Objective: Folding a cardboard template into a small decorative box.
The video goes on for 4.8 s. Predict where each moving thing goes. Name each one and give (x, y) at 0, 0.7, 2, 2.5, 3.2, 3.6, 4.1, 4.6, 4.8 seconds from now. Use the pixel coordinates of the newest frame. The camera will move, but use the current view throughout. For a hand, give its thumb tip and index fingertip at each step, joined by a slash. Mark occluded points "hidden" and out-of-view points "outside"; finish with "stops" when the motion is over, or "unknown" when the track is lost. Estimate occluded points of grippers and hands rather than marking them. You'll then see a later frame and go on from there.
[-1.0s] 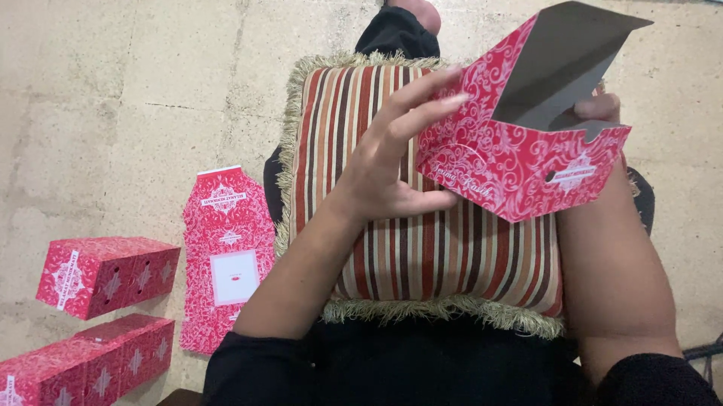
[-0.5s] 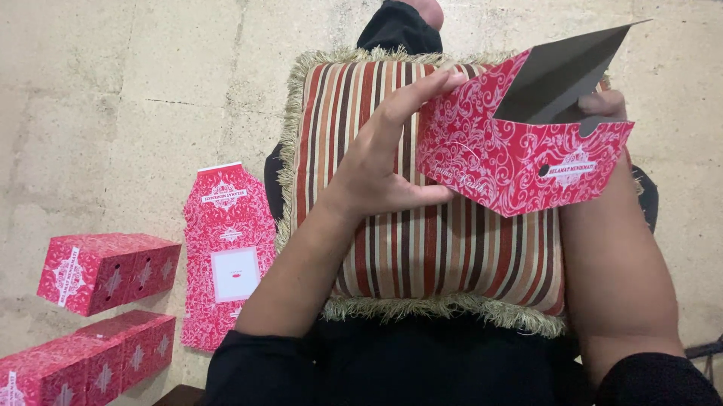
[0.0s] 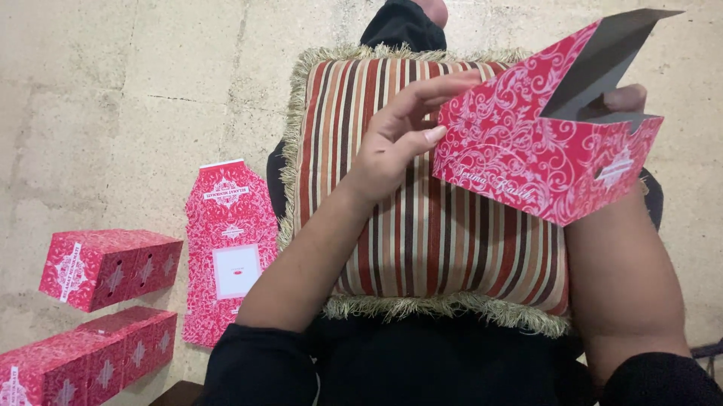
pink patterned cardboard box: (548, 135) (502, 119) (417, 86) (438, 124) (469, 141) stops
left hand: (443, 130)/(467, 88) (431, 200)/(400, 47) (349, 133)/(363, 89) (424, 194)/(368, 74) (445, 219)/(409, 91) (434, 132)/(431, 103) (441, 149)/(443, 135) (454, 155)/(464, 153) (460, 158)/(463, 151)
right hand: (528, 140)/(513, 123) (526, 88)/(504, 81) (466, 171)/(501, 105) (469, 187)/(532, 51) (580, 143)/(515, 80) (530, 130)/(498, 102) (525, 145)/(508, 129) (497, 157)/(495, 152) (495, 157)/(495, 154)

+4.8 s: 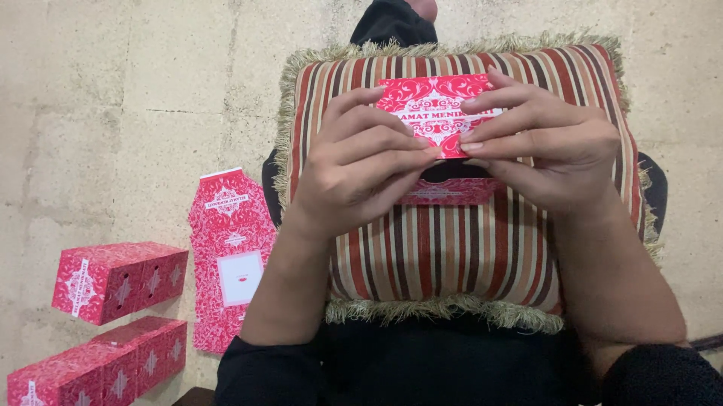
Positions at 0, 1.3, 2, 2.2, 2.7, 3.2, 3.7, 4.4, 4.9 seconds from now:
pink patterned cardboard box: (441, 139) (431, 138) (427, 140) (426, 140) (423, 149) (420, 150) (420, 134) (443, 133) (468, 118)
left hand: (433, 162)/(436, 155) (403, 192)/(401, 148) (398, 197)/(400, 157) (395, 191)/(398, 158) (401, 202)/(346, 86) (396, 219)/(352, 84) (379, 181)/(370, 111) (404, 192)/(375, 103) (418, 176)/(403, 75)
right hand: (473, 158)/(473, 155) (472, 201)/(465, 154) (480, 185)/(456, 168) (473, 180)/(454, 170) (474, 211)/(456, 63) (481, 207)/(476, 48) (469, 188)/(473, 51) (486, 181)/(495, 73) (528, 152)/(539, 59)

